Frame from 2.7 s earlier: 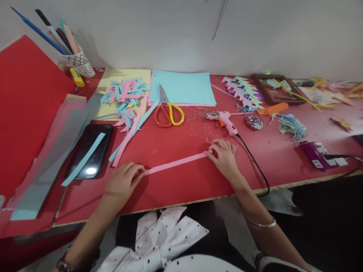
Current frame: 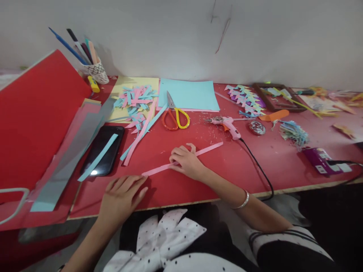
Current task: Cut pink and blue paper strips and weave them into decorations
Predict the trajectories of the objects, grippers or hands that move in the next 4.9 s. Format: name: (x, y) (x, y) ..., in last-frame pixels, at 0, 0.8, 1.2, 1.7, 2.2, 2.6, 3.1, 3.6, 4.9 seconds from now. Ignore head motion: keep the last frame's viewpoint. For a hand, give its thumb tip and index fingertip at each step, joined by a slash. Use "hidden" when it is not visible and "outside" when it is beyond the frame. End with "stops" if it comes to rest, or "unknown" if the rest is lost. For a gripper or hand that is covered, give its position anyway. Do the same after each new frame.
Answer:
left hand: (144, 186)/(146, 178) (140, 185)/(143, 179) (140, 185)/(143, 179) (139, 182)/(143, 180) (168, 164)/(171, 164) (175, 158)/(175, 158) (175, 165)/(170, 176) (149, 166)/(142, 179) (155, 158)/(152, 167)
right hand: (168, 166)/(172, 165) (198, 151)/(201, 153) (207, 147)/(207, 149) (218, 145)/(207, 144) (183, 163)/(181, 157) (183, 154)/(179, 158) (185, 164)/(188, 167) (214, 156)/(216, 159) (187, 163)/(194, 173)

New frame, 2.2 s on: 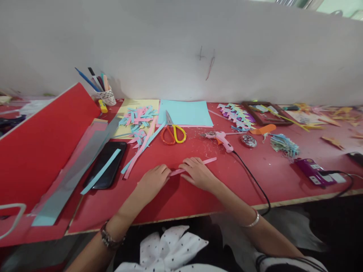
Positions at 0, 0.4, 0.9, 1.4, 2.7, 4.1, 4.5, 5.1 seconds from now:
long folded pink paper strip: (178, 172) (176, 169) (175, 175) (174, 174) (171, 175) (173, 177) (173, 174) (169, 178)
left hand: (166, 176)/(168, 177) (172, 170)/(172, 170) (171, 176)/(167, 187) (147, 178)/(141, 190) (153, 170)/(150, 179) (160, 179)/(154, 188) (151, 180)/(142, 188) (161, 178)/(163, 183)
right hand: (180, 175)/(178, 170) (180, 167)/(176, 171) (182, 176)/(184, 179) (208, 168)/(211, 170) (183, 174)/(189, 184) (192, 174)/(195, 175) (209, 164)/(212, 166) (168, 179)/(173, 183)

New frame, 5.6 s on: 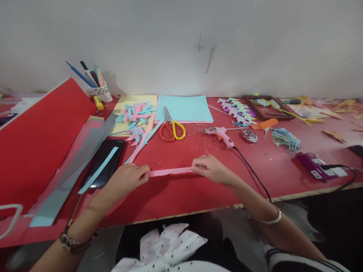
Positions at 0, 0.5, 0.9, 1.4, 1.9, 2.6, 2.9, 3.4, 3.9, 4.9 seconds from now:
long folded pink paper strip: (170, 172) (182, 163) (191, 174) (196, 186) (188, 184) (186, 161) (190, 170) (184, 168) (191, 167) (190, 166)
left hand: (143, 172)/(142, 178) (163, 156)/(168, 149) (172, 146)/(174, 152) (185, 151)/(183, 156) (180, 148)/(176, 157) (161, 159)/(160, 154) (161, 176)/(165, 173) (161, 176)/(163, 173) (162, 176)/(158, 179) (154, 179)/(163, 176)
right hand: (190, 168)/(199, 174) (188, 166)/(190, 175) (183, 160)/(184, 161) (179, 141)/(181, 144) (177, 144)/(179, 147) (181, 165)/(183, 171) (182, 174)/(186, 180) (173, 177)/(171, 170) (166, 176)/(169, 177) (167, 172)/(171, 175)

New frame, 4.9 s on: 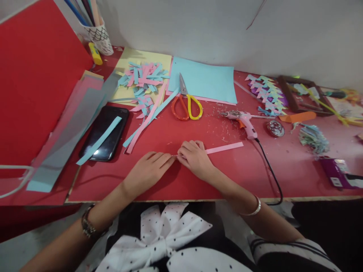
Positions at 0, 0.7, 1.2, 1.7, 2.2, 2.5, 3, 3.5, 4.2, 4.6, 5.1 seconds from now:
long folded pink paper strip: (203, 153) (198, 153) (195, 155) (195, 155) (194, 155) (194, 156) (193, 157) (198, 156) (191, 156) stops
left hand: (162, 161)/(171, 158) (166, 173)/(167, 162) (158, 171)/(160, 162) (156, 170)/(160, 162) (191, 160)/(191, 153) (188, 157)/(181, 159) (165, 162)/(159, 162) (170, 162)/(160, 162) (155, 158)/(149, 161) stops
right hand: (175, 155)/(179, 157) (177, 157)/(180, 159) (191, 155)/(194, 157) (204, 152)/(207, 155) (203, 153)/(204, 156) (203, 153)/(204, 157) (204, 153)/(205, 157) (169, 160)/(173, 160) (178, 158)/(182, 158) (181, 155)/(185, 158) (202, 149)/(207, 155)

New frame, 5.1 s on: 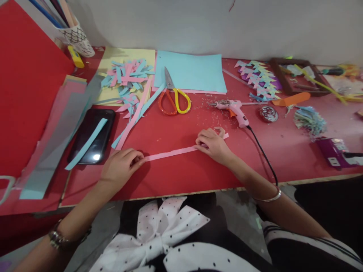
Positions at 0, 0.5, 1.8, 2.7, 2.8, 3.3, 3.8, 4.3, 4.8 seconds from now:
long folded pink paper strip: (181, 151) (184, 149) (182, 150) (187, 149) (187, 149) (195, 137) (182, 162) (222, 151) (184, 173)
left hand: (146, 155)/(141, 161) (192, 180)/(190, 154) (167, 178)/(167, 153) (150, 178)/(149, 152) (150, 175)/(149, 152) (180, 155)/(181, 134) (200, 137)/(204, 132) (214, 147)/(212, 154) (174, 115)/(173, 124)
right hand: (193, 142)/(199, 148) (196, 141)/(200, 147) (194, 147)/(198, 148) (227, 143)/(227, 148) (228, 144)/(227, 149) (227, 124)/(221, 126) (189, 87)/(191, 90) (205, 70)/(207, 60) (175, 116)/(177, 113)

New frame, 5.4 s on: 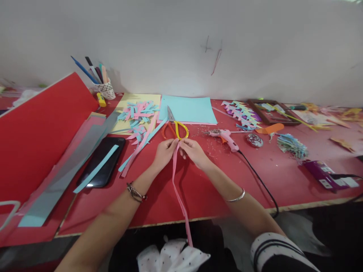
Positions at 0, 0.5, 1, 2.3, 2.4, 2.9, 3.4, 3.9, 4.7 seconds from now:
long folded pink paper strip: (178, 193) (174, 193) (184, 199) (174, 193) (175, 192) (175, 191) (168, 188) (171, 187) (170, 184)
left hand: (178, 140)/(177, 150) (177, 141)/(175, 153) (178, 140)/(178, 153) (180, 139)/(179, 154) (182, 141)/(181, 155) stops

